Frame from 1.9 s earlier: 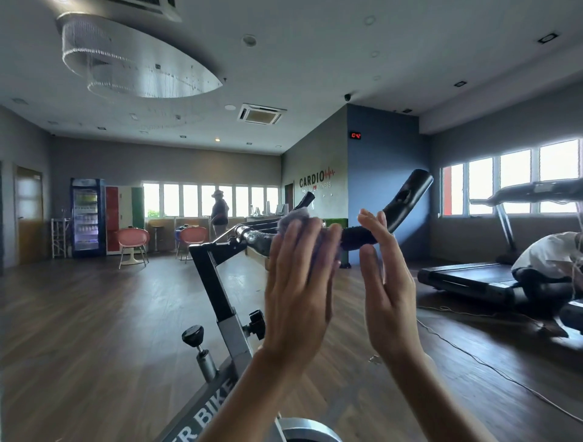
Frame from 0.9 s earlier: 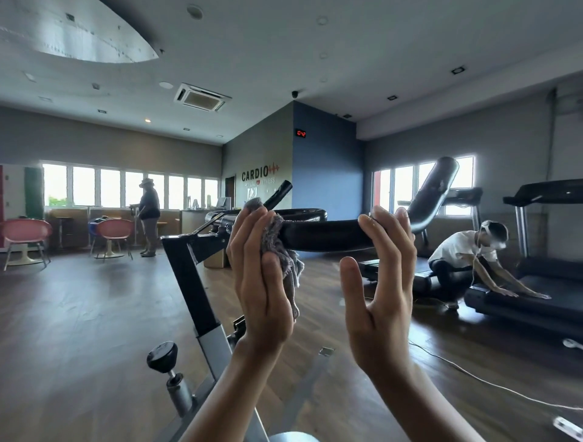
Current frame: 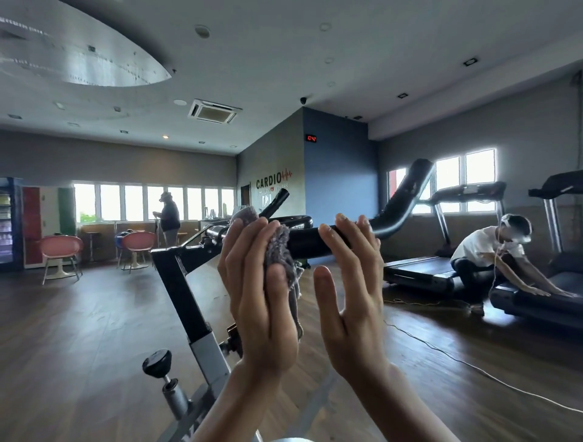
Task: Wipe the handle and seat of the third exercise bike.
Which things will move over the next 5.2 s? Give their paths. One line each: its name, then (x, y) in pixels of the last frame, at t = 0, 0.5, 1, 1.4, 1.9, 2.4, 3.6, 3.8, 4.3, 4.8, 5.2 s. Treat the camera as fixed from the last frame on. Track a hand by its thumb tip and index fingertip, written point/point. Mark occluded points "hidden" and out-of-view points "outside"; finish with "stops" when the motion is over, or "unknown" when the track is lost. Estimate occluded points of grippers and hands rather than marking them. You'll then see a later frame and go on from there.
small grey cleaning cloth: (275, 248) (317, 226) (306, 253) (268, 204) (260, 228) (279, 233) (295, 218) (303, 227) (360, 220) (383, 209) (415, 175)
left hand: (266, 262)/(269, 227) (350, 252)/(331, 218) (344, 283)/(335, 234) (289, 208)/(284, 201) (262, 226)/(275, 232) (275, 234)/(284, 231) (253, 235)/(257, 237) (254, 227)/(259, 240) (279, 236)/(279, 253) (296, 228)/(299, 255) (295, 230)/(296, 254)
right hand: (326, 265)/(328, 226) (383, 255)/(370, 232) (394, 247)/(373, 248) (396, 228)/(368, 233) (381, 219)/(365, 214) (388, 263)/(367, 230) (261, 207)/(286, 225) (280, 225)/(295, 231) (342, 224)/(338, 229) (371, 213)/(359, 215) (407, 175)/(397, 176)

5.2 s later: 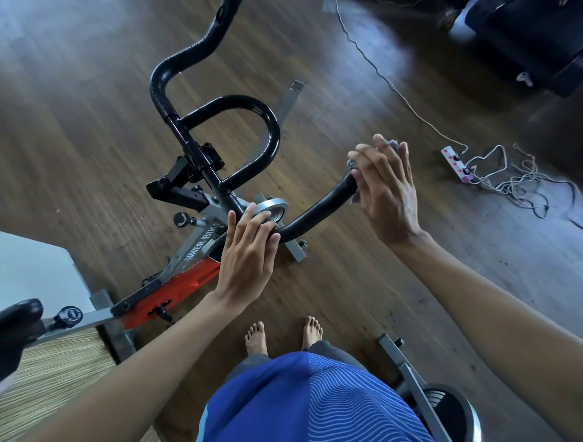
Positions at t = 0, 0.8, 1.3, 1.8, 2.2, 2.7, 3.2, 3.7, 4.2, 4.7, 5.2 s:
small grey cleaning cloth: (372, 164) (365, 174) (314, 225) (295, 239) (372, 272) (531, 269) (536, 165) (449, 56) (382, 54) (382, 127) (376, 152)
left hand: (271, 233)/(270, 225) (272, 236)/(272, 228) (259, 235)/(261, 218) (259, 238)/(263, 221) (358, 233)/(371, 222) (521, 217)/(529, 210) (505, 119)/(509, 116) (408, 36)/(407, 31) (368, 61)/(354, 61) (406, 137)/(395, 146) (387, 157)/(377, 170)
right hand: (365, 166)/(361, 150) (359, 178)/(358, 159) (309, 223)/(310, 200) (298, 234)/(303, 213) (389, 254)/(396, 232) (562, 252)/(571, 235) (554, 145)/(553, 133) (443, 38)/(432, 27) (366, 47)/(353, 48) (368, 126)/(358, 133) (375, 148)/(366, 165)

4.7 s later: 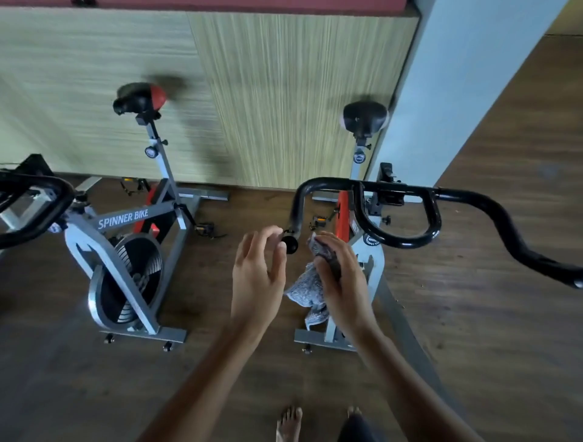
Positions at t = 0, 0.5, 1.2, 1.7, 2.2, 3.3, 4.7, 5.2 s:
small grey cleaning cloth: (312, 281) (297, 255) (300, 245) (301, 210) (321, 192) (289, 251) hidden hidden
right hand: (320, 257)/(318, 235) (300, 255)/(292, 231) (304, 234)/(291, 220) (306, 200)/(294, 189) (330, 196)/(322, 173) (302, 243)/(308, 226) unknown

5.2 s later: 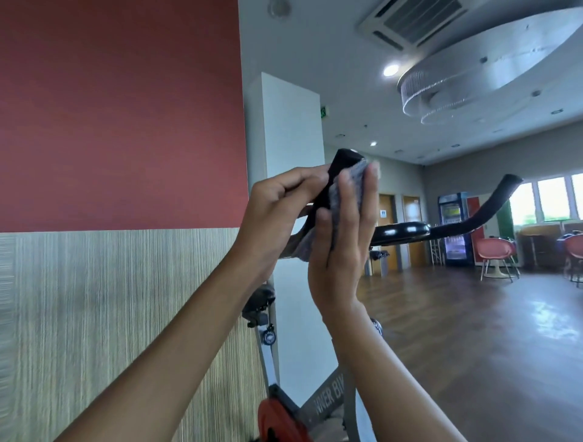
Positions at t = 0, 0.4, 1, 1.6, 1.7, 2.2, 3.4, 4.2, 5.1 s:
small grey cleaning cloth: hidden hidden (282, 260) (288, 258) (294, 254) (302, 252) (440, 170) outside outside
left hand: (322, 180)/(337, 177) (308, 196)/(323, 194) (266, 238)/(279, 236) (262, 244)/(274, 235) (262, 243)/(274, 234) (264, 244)/(276, 241) (351, 157)/(366, 158) outside outside

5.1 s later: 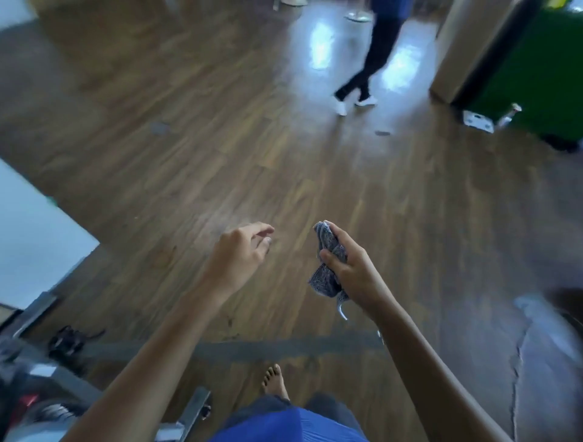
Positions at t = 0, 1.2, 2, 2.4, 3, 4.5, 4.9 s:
small grey cleaning cloth: (329, 262) outside outside outside outside outside outside
left hand: (268, 240)/(273, 229) outside outside outside (38, 380)/outside outside outside
right hand: (320, 250)/(323, 222) outside outside (12, 436)/outside (1, 381)/outside outside outside

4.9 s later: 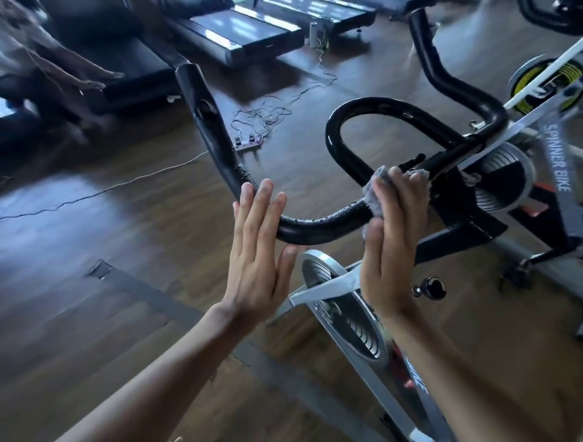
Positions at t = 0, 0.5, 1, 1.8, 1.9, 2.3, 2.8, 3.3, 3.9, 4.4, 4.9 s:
small grey cleaning cloth: (390, 190) (370, 193) (182, 79) (189, 98) (200, 113) (217, 155) (232, 179) (296, 210) (354, 190) (357, 189) (369, 186)
left hand: (288, 234)/(272, 192) (218, 196)/(213, 158) (165, 99)/(184, 94) (183, 96)/(203, 93) (182, 93)/(202, 92) (185, 97)/(202, 96) (210, 137)/(213, 135) (239, 205)/(246, 177) (242, 211)/(245, 180) stops
right hand: (375, 216)/(377, 183) (378, 192)/(378, 163) (188, 71)/(193, 51) (205, 139)/(188, 65) (213, 156)/(197, 75) (227, 181)/(221, 129) (250, 207)/(235, 161) (274, 232)/(280, 200) (333, 209)/(334, 191) (344, 211)/(341, 187) (354, 203)/(366, 177)

